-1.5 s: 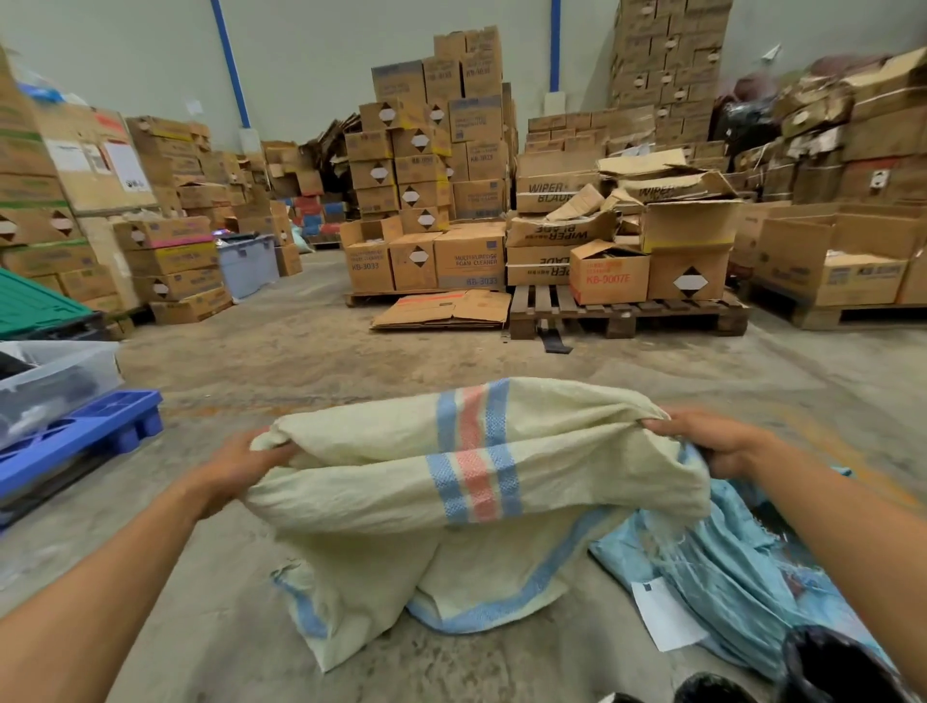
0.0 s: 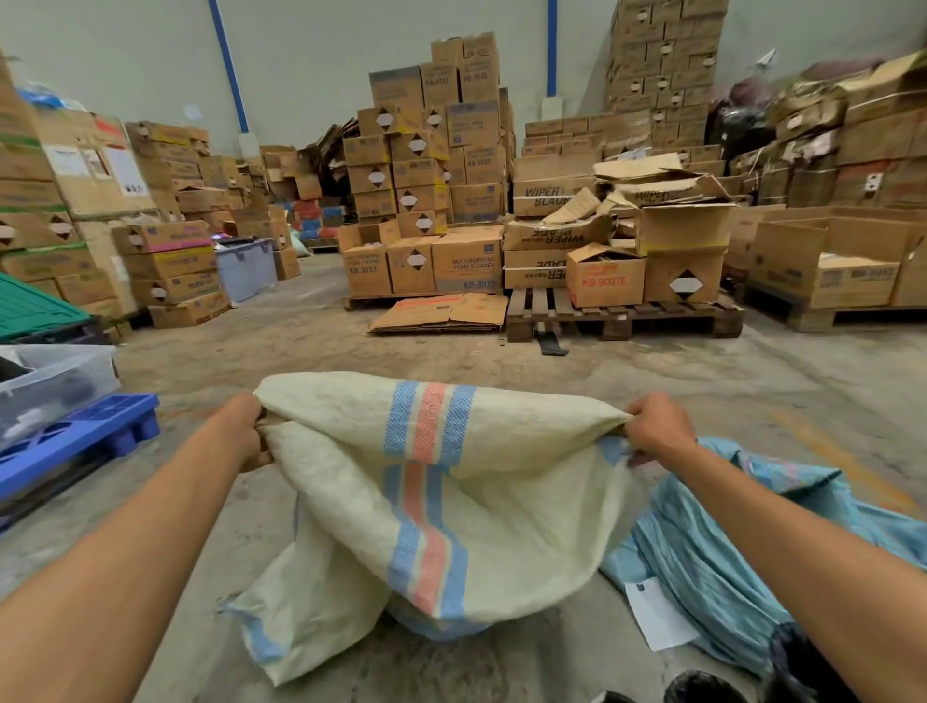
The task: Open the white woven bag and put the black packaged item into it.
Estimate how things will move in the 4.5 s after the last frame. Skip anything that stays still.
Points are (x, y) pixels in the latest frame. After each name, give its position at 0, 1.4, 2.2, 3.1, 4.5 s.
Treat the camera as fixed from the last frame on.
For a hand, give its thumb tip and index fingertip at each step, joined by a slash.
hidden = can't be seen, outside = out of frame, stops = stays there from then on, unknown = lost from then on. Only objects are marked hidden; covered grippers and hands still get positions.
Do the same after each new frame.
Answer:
white woven bag with blue and red stripes: (442, 500) (458, 505) (450, 417) (422, 509) (434, 531)
left hand: (269, 413)/(282, 417) (258, 391)/(291, 404) (294, 343)/(273, 366) (277, 428)/(268, 428) (311, 438)/(326, 441)
right hand: (626, 430)/(621, 431) (662, 420)/(666, 423) (643, 351)/(625, 336) (560, 479)/(559, 459) (548, 448)/(534, 449)

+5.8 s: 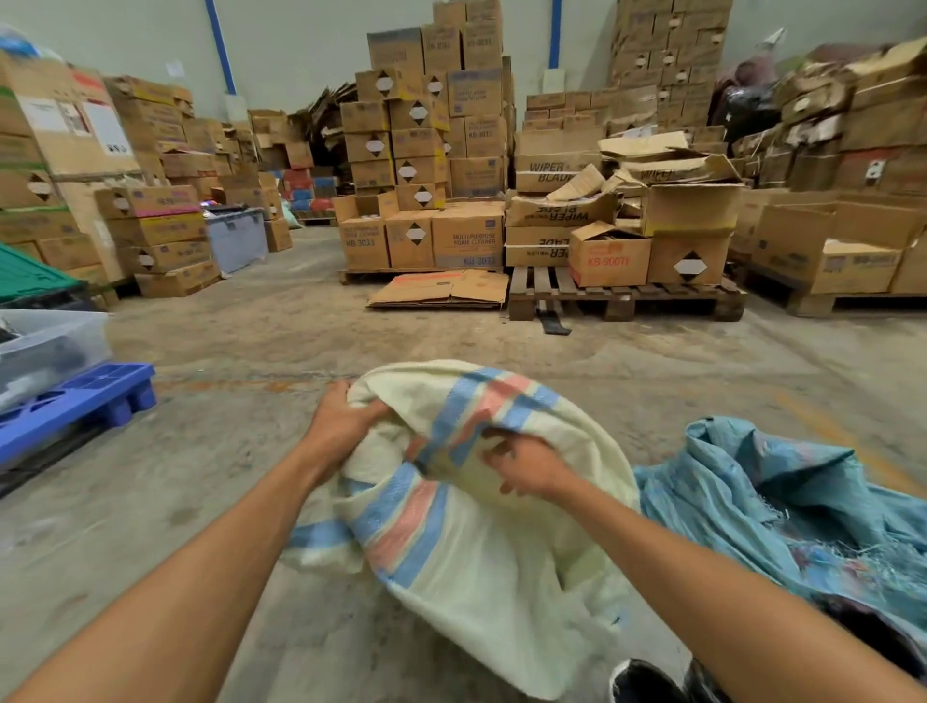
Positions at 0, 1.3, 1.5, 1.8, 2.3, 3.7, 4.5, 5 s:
white woven bag with blue and red stripes: (471, 515) (369, 630) (367, 628) (371, 619) (384, 623) (474, 579) stops
short black wrapped cylinder with label: (645, 684) (645, 684) (645, 684) (645, 684) (645, 684) (645, 684) outside (600, 626)
long black wrapped cylinder: (866, 632) (866, 632) (866, 632) (866, 632) (866, 632) (866, 632) (828, 691) (740, 547)
left hand: (401, 404)/(377, 390) (219, 653)/(285, 527) (266, 567)/(276, 490) (211, 547)/(220, 491) (335, 576)/(346, 526) (434, 531)/(438, 480) outside (578, 578)/(593, 587)
right hand: (484, 447)/(484, 434) (386, 564)/(407, 546) (375, 578)/(379, 577) (494, 550)/(477, 577) (451, 642)/(433, 618) (537, 529)/(534, 506) outside/(753, 604) (738, 567)/(741, 492)

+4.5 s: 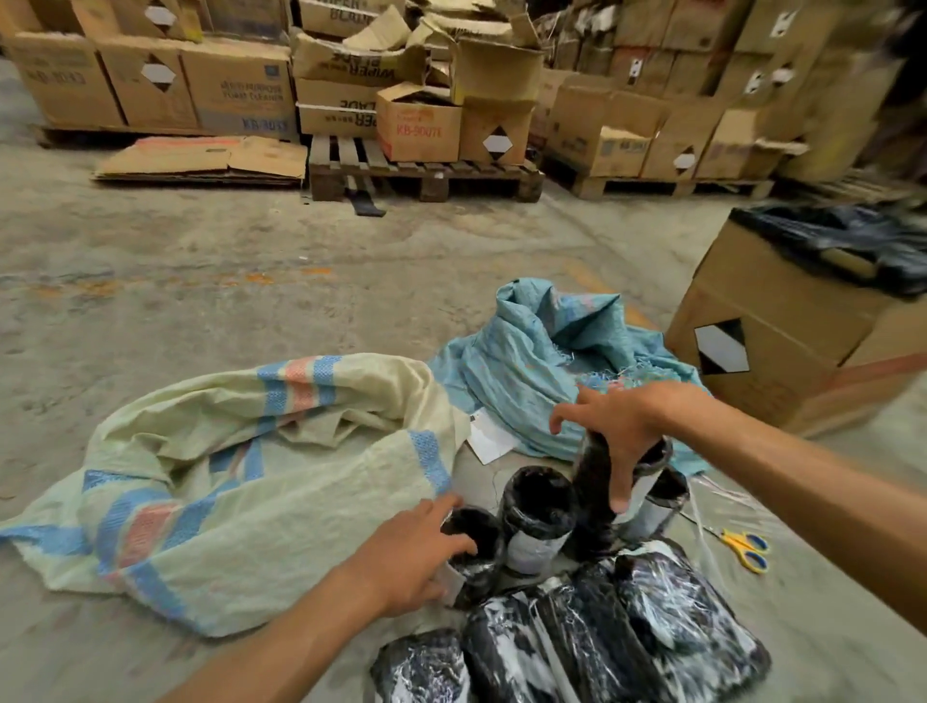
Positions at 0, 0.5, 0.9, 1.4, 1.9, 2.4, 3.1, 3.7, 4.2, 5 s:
short black wrapped cylinder with label: (469, 555) (422, 489) (289, 442) (306, 439) (326, 438) (339, 426) (350, 433) (350, 433) (350, 433) hidden
long black wrapped cylinder: (611, 481) (548, 380) (361, 379) (355, 413) (374, 432) (377, 414) (401, 420) (401, 420) (401, 420) hidden
wide black taped package: (519, 652) (519, 652) (519, 652) (519, 652) (519, 652) (519, 652) (519, 652) (540, 683) (455, 558) (279, 439)
black wrapped packet with side label: (597, 641) (597, 641) (597, 641) (597, 641) (597, 641) (597, 641) (597, 641) (611, 626) (537, 471) (372, 406)
left hand: (446, 579)/(475, 539) (396, 449)/(415, 455) (292, 396)/(288, 416) (306, 414)/(274, 427) (326, 421)/(288, 418) (345, 429)/(321, 435) (512, 640)/(506, 576) (540, 599)/(526, 557) (449, 488)/(462, 471) (265, 377)/(263, 389)
right hand: (617, 506)/(554, 431) (544, 401)/(547, 332) (351, 372)/(398, 339) (340, 451)/(388, 392) (391, 449)/(401, 412) (385, 434)/(398, 411) (561, 577)/(538, 529) (612, 619)/(599, 603) (571, 463)/(536, 446) (358, 391)/(367, 391)

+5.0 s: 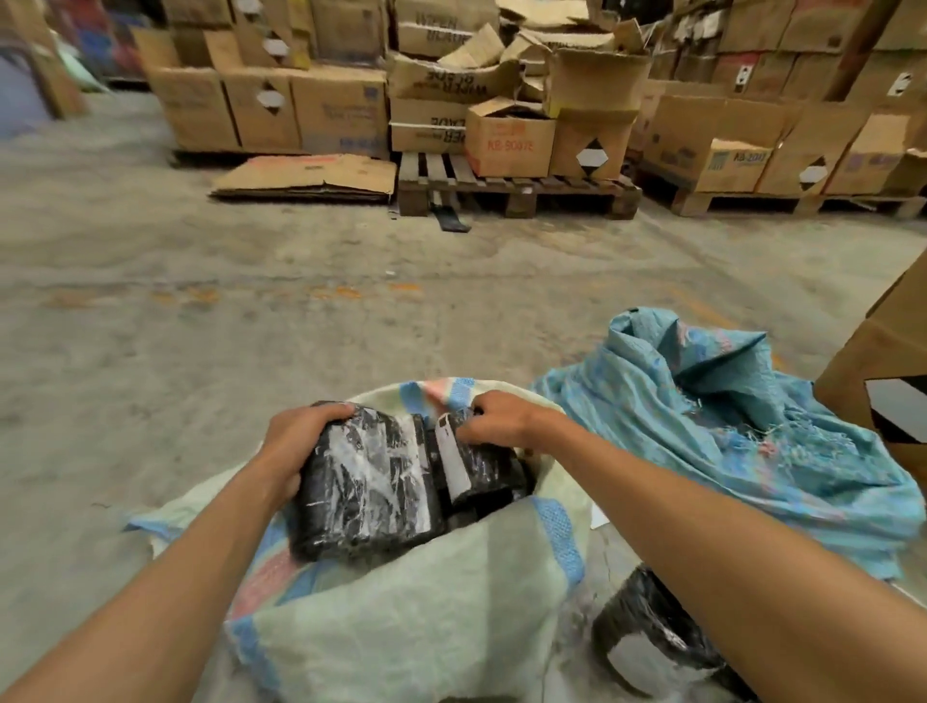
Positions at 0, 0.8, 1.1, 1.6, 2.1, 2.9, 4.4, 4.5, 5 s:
white woven bag with blue and red stripes: (398, 558) (398, 558) (398, 558) (372, 523) (367, 525) (364, 543) stops
wide black taped package: (369, 483) (376, 489) (356, 497) (326, 508) (310, 510) (311, 528) stops
black wrapped packet with side label: (478, 457) (454, 463) (466, 448) stops
black wrapped cylinder with large white label: hidden hidden hidden hidden hidden hidden (465, 446) (406, 446) (363, 491)
short black wrapped cylinder: hidden hidden hidden hidden hidden hidden (631, 425) (568, 404) (402, 448)
left hand: (360, 410)/(355, 421) (341, 439)/(341, 423) (308, 455)/(243, 411) (254, 445)/(271, 437) (218, 425)/(232, 416) (317, 461)/(287, 388) (425, 391)/(433, 376) (377, 386)/(376, 389) (330, 440)/(344, 458)
right hand: (460, 435)/(468, 434) (437, 433)/(418, 411) (360, 498)/(408, 424) (343, 462)/(386, 432) (347, 494)/(368, 455) (402, 451)/(383, 449) (608, 387)/(624, 351) (547, 355)/(568, 333) (362, 396)/(399, 389)

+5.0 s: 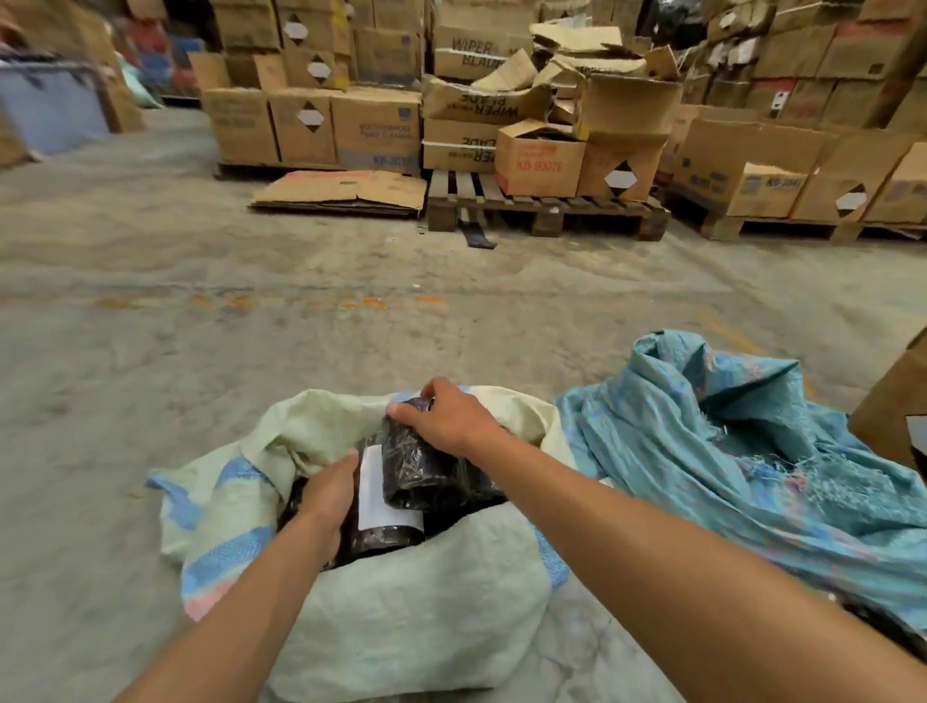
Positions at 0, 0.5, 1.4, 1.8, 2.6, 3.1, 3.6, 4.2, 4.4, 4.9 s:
white woven bag with blue and red stripes: (384, 544) (384, 544) (384, 544) (384, 544) (384, 544) (384, 544) (384, 544) (384, 544) (384, 544) (415, 532)
black wrapped cylinder with large white label: (382, 497) (405, 486) (408, 498) stops
short black wrapped cylinder: (423, 457) (461, 478) (479, 486) stops
small flat black wrapped packet: outside outside outside outside (486, 527) (426, 459) (417, 465) (308, 505) (305, 509) hidden
small black wrapped bundle: outside outside outside outside (574, 468) (495, 426) (499, 423) (366, 476) (355, 493) (285, 498)
left hand: (353, 446)/(364, 464) (379, 453)/(373, 475) (525, 516)/(522, 528) outside (482, 483)/(445, 441) (427, 429)/(426, 403) (440, 433)/(406, 406) (338, 474)/(323, 424) (331, 459)/(326, 425) (235, 453)/(226, 453)
right hand: (387, 404)/(422, 399) (423, 438)/(455, 420) (548, 431)/(558, 414) outside/(716, 668) (554, 489)/(574, 405) (488, 459)/(469, 378) (480, 454)/(481, 376) (362, 507)/(357, 431) (357, 519)/(348, 439) (262, 533)/(306, 438)

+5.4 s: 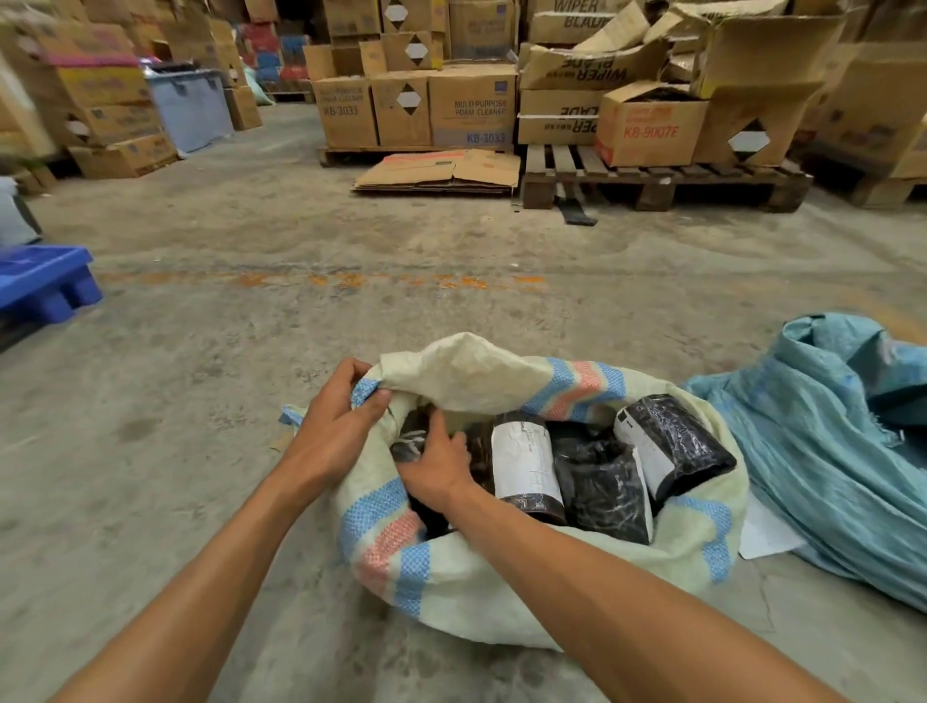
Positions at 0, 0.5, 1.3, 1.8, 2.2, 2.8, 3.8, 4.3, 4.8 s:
white woven bag with blue and red stripes: (536, 493) (533, 501) (474, 499) (474, 499) (474, 499) (474, 499) (474, 499) (518, 521) (526, 514)
small black wrapped bundle: (417, 446) (435, 458) (450, 493) hidden hidden hidden hidden hidden hidden
large flat black taped package: outside outside outside outside outside outside (430, 463) (401, 459) (400, 456)
short black cylinder with wide white label: outside outside outside outside outside outside (605, 449) (592, 447) (592, 447)
left hand: (387, 387)/(388, 385) (373, 396)/(365, 391) (602, 491)/(591, 472) outside outside (875, 606)/(802, 522) (403, 398)/(386, 381) (372, 394)/(394, 388) (309, 439)/(310, 435)
right hand: (375, 455)/(424, 407) (391, 485)/(376, 471) (683, 457)/(676, 433) outside outside outside (549, 423)/(579, 391) (396, 532)/(411, 414) (381, 539)/(379, 437)

